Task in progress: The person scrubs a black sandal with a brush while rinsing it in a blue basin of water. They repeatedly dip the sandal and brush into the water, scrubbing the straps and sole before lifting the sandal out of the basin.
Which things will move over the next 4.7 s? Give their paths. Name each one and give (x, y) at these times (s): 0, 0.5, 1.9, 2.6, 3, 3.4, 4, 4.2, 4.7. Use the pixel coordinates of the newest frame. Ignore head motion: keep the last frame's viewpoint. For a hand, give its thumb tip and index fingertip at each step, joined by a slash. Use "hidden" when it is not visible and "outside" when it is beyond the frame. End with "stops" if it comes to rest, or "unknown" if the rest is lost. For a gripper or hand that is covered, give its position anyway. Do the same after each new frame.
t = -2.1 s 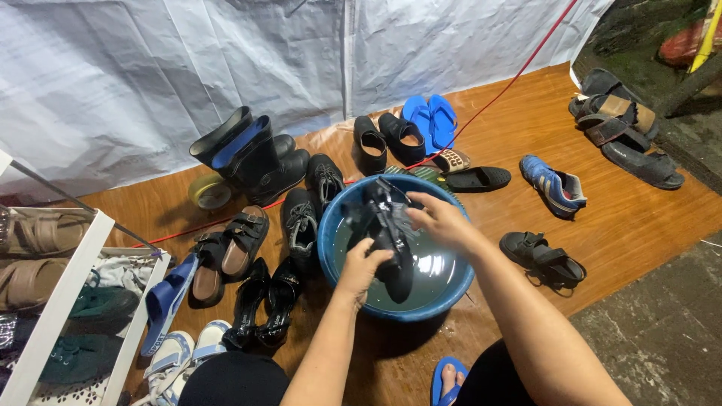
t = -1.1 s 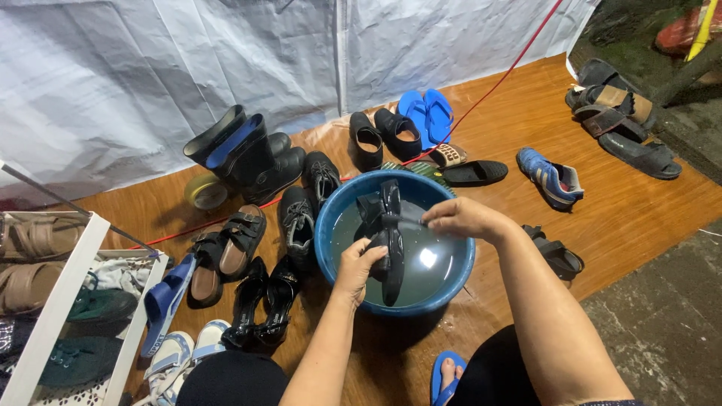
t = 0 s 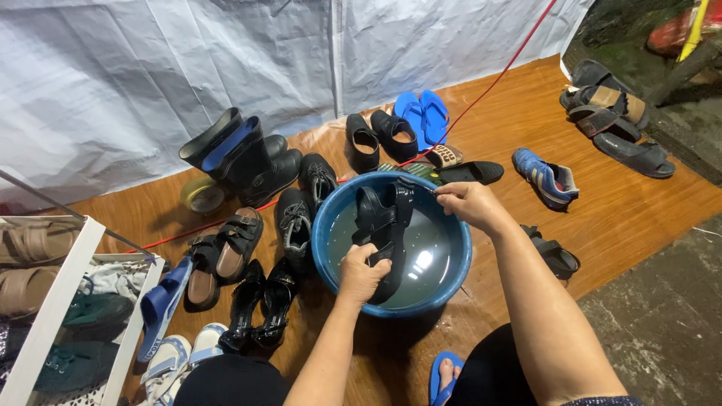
black strapped sandal: (387, 238) (385, 239) (379, 239) (374, 237) (363, 236) (367, 238) (384, 242) (383, 243) (396, 249)
small dark scrubbing brush: (420, 187) (416, 200) (399, 217) (395, 229) (399, 248) (397, 239) (407, 192) (399, 214) (406, 194)
left hand: (390, 264)/(379, 264) (390, 264)/(377, 264) (385, 254)/(374, 259) (374, 242)/(369, 248) (361, 237)/(354, 237) (364, 238)/(349, 236) (384, 253)/(378, 261) (379, 251)/(375, 253) (376, 254)/(380, 249)
right hand: (442, 201)/(436, 194) (440, 209)/(434, 206) (422, 225)/(416, 227) (419, 235)/(419, 239) (429, 247)/(425, 251) (423, 239)/(421, 243) (427, 204)/(423, 200) (426, 223)/(419, 220) (428, 207)/(422, 203)

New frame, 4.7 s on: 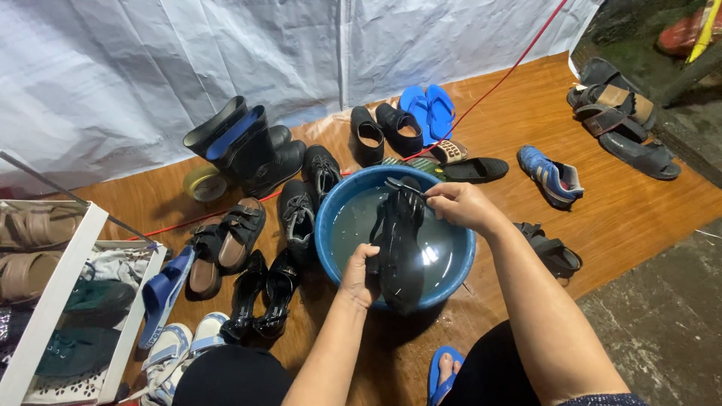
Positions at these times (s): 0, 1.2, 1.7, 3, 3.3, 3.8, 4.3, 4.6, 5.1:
black strapped sandal: (399, 245) (388, 235) (387, 234) (375, 228) (377, 228) (382, 231) (380, 239) stops
small dark scrubbing brush: (411, 189) (396, 219) (394, 210) (409, 210) (389, 220) (393, 212) (403, 192) (400, 216) (398, 221)
left hand: (379, 249)/(383, 244) (361, 245)/(374, 240) (360, 245)/(371, 238) (354, 240)/(362, 236) (361, 241)/(367, 236) (366, 242)/(374, 236) (384, 253)/(375, 258) (382, 250)/(372, 260) (379, 249)/(370, 259)
right hand: (432, 203)/(426, 199) (418, 227)/(415, 230) (419, 218)/(412, 216) (435, 217)/(431, 217) (414, 226)/(408, 226) (411, 220)/(407, 221) (424, 205)/(422, 201) (426, 222)/(418, 222) (425, 224)/(416, 227)

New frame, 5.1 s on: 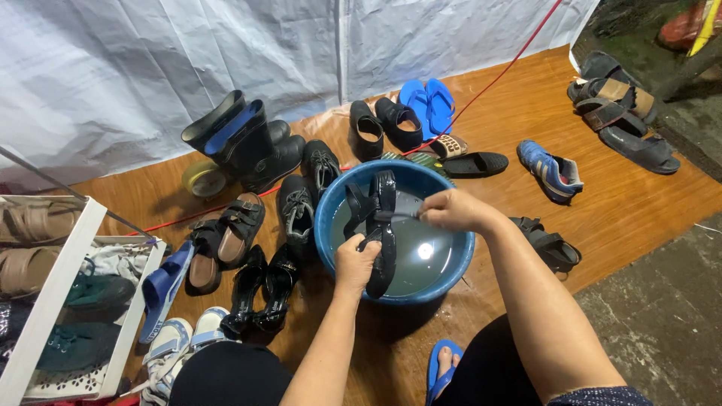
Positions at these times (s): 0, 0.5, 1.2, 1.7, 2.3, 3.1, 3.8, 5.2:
black strapped sandal: (377, 232) (379, 232) (373, 230) (368, 226) (358, 225) (347, 231) (339, 233) (332, 227)
small dark scrubbing brush: (399, 215) (402, 198) (402, 232) (405, 231) (403, 220) (407, 232) (405, 212) (392, 193)
left hand: (380, 243)/(371, 254) (381, 243)/(372, 254) (380, 244)/(373, 249) (379, 237)/(375, 241) (367, 226)/(364, 224) (350, 222)/(350, 230) (355, 224)/(347, 219) (331, 222)/(342, 217)
right hand: (426, 219)/(417, 221) (428, 208)/(422, 211) (418, 231)/(419, 237) (429, 232)/(426, 235) (425, 224)/(421, 228) (428, 231)/(426, 231) (434, 217)/(428, 222) (415, 205)/(409, 208)

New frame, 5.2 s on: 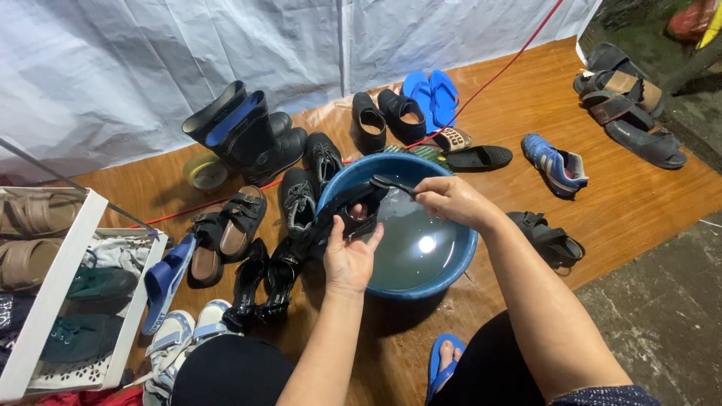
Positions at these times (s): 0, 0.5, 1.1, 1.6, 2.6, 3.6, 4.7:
black strapped sandal: (336, 220) (341, 215) (352, 222) (366, 219) (378, 222) (394, 213) (375, 223)
small dark scrubbing brush: (397, 186) (404, 182) (402, 217) (387, 214) (396, 199) (416, 171) (399, 216)
left hand: (336, 214)/(347, 210) (339, 213)/(345, 206) (395, 240)/(387, 246) (396, 254)/(388, 260) (392, 270)/(381, 267) (393, 266)/(389, 258) (387, 255)/(377, 254)
right hand: (420, 198)/(415, 201) (425, 195)/(419, 198) (405, 225)/(400, 221) (411, 219)/(411, 215) (422, 206)/(419, 200) (440, 185)/(438, 183) (425, 221)/(421, 221)

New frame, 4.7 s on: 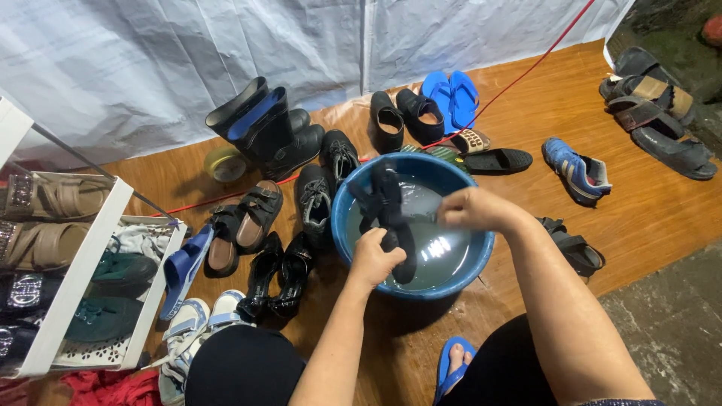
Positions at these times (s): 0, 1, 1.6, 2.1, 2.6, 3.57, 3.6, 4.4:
black strapped sandal: (390, 222) (401, 224) (401, 223) (400, 221) (401, 214) (412, 198) (412, 198) (400, 205)
small dark scrubbing brush: (415, 217) (426, 173) (410, 199) (415, 206) (428, 198) hidden hidden (421, 202)
left hand: (402, 255)/(391, 254) (395, 236)/(393, 222) (378, 225)/(376, 214) (372, 224)/(373, 216) (370, 218)/(371, 213) (421, 220)/(385, 208) (436, 224)/(393, 207) (404, 243)/(372, 214)
right hand: (442, 223)/(437, 222) (445, 189)/(445, 183) (436, 207)/(432, 209) (438, 213)/(436, 215) (450, 204)/(450, 212) (410, 209)/(427, 202) (408, 210)/(428, 203) (429, 210)/(433, 218)

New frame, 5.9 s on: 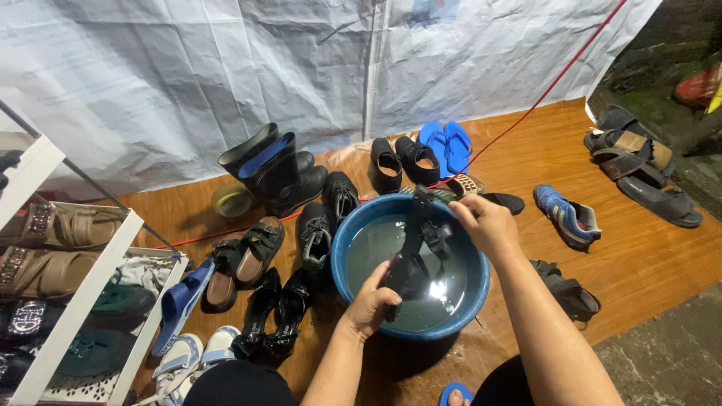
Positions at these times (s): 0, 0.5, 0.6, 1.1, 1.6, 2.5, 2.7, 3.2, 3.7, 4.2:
black strapped sandal: (413, 253) (411, 255) (413, 258) (412, 255) (421, 258) (400, 248) (389, 248) (388, 243) (392, 242) (391, 235)
small dark scrubbing brush: (439, 198) (433, 207) (437, 200) (440, 199) (447, 202) (417, 217) (395, 248) (409, 235) (413, 232) (389, 248)
left hand: (395, 301)/(398, 260) (397, 301)/(402, 263) (398, 305)/(406, 262) (399, 305)/(404, 258) (396, 314)/(408, 262) (392, 293)/(391, 259) (389, 282)/(379, 249) (387, 280)/(379, 248) (390, 280)/(379, 248) (409, 273)/(371, 239)
right hand: (454, 206)/(456, 211) (452, 216)/(450, 222) (454, 210)/(455, 220) (461, 208)/(459, 222) (461, 208)/(462, 226) (428, 227)/(439, 228) (418, 251)/(429, 252) (418, 248)/(428, 250) (422, 244)/(432, 249) (408, 250)/(409, 258)

